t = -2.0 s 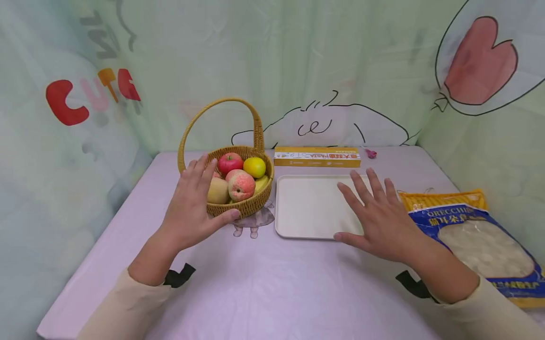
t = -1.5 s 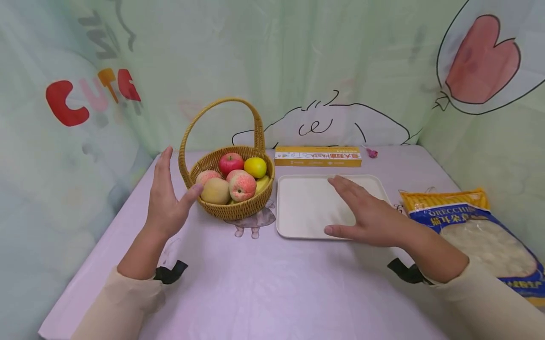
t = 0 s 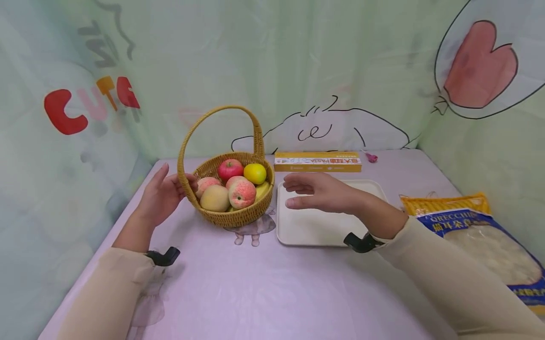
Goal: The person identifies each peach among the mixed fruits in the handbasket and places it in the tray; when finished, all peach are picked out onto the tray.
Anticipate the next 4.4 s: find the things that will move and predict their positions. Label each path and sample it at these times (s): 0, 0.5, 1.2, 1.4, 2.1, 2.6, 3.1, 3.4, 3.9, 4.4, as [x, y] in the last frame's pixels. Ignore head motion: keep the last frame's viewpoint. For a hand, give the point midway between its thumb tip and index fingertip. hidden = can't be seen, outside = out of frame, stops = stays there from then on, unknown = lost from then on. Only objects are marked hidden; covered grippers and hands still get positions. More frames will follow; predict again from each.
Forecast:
pink and cream peach: [242, 194] [242, 194] [242, 194] [242, 194] [240, 193] [241, 193] [241, 187] [244, 180] [257, 172] [276, 166]
right hand: [297, 193] [275, 192] [261, 186] [258, 184] [251, 193] [249, 194] [250, 185] [252, 180] [266, 170] [285, 163]

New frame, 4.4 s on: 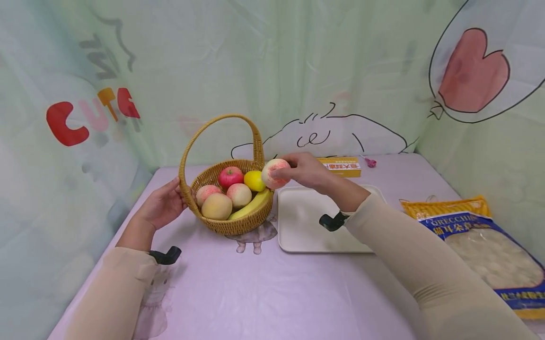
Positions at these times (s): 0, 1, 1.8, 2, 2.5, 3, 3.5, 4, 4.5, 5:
pink and cream peach: [276, 174] [292, 190] [292, 206] stops
right hand: [285, 170] [301, 188] [300, 174] [296, 170] [270, 171] [248, 177] [233, 187] [224, 196] [222, 199] [227, 205]

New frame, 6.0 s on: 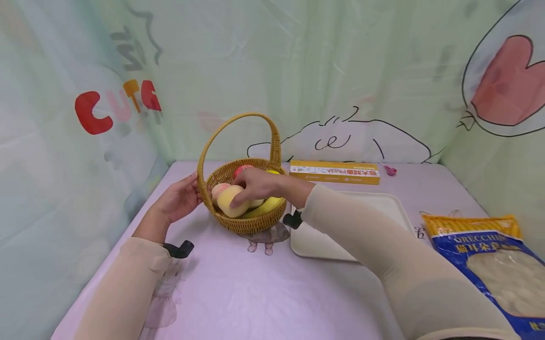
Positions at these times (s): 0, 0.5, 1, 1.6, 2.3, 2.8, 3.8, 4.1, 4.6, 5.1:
large yellowish peach: [232, 200] [241, 190] [255, 181] [283, 180] [330, 184] [346, 188] [346, 199] [348, 203] [333, 233] [333, 233]
right hand: [245, 200] [251, 186] [268, 179] [296, 177] [341, 180] [357, 182] [355, 195] [357, 188] [349, 177] [321, 168]

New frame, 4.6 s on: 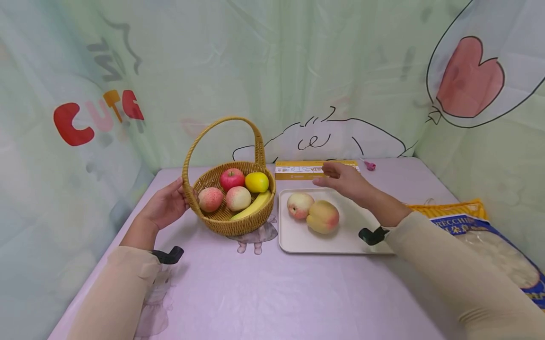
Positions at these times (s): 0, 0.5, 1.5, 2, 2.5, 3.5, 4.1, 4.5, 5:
pink and cream peach: [238, 198] [238, 198] [238, 198] [238, 198] [238, 198] [237, 200] [231, 194] [232, 187] [240, 180]
right hand: [330, 173] [303, 166] [250, 174] [242, 182] [243, 191] [242, 197] [237, 194] [237, 183] [247, 175]

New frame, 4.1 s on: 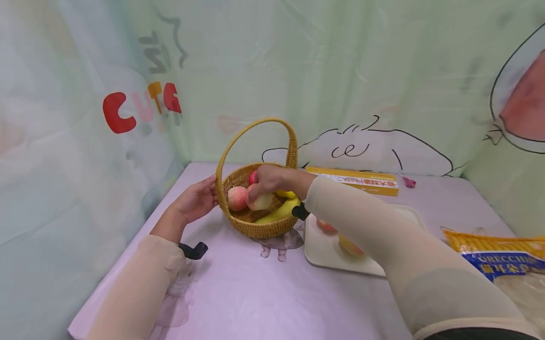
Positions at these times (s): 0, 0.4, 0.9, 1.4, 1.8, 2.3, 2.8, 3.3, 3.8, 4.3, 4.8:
pink and cream peach: [260, 197] [262, 190] [273, 185] [295, 184] [316, 183] [343, 184] [363, 196] [365, 208] stops
right hand: [266, 198] [267, 187] [279, 180] [300, 177] [320, 177] [345, 177] [364, 188] [364, 201] [363, 202] [369, 189] [360, 180]

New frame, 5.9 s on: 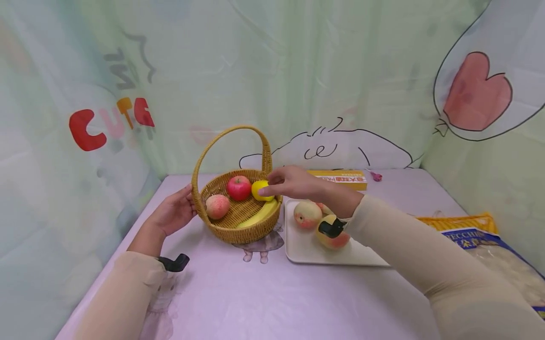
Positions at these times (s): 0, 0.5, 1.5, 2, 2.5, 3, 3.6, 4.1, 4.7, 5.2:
pink and cream peach: [218, 207] [218, 207] [218, 207] [218, 207] [218, 207] [218, 205] [218, 201] [218, 194] [236, 189] [255, 182]
right hand: [276, 187] [260, 197] [238, 189] [229, 192] [226, 198] [225, 205] [228, 201] [229, 198] [247, 190] [264, 183]

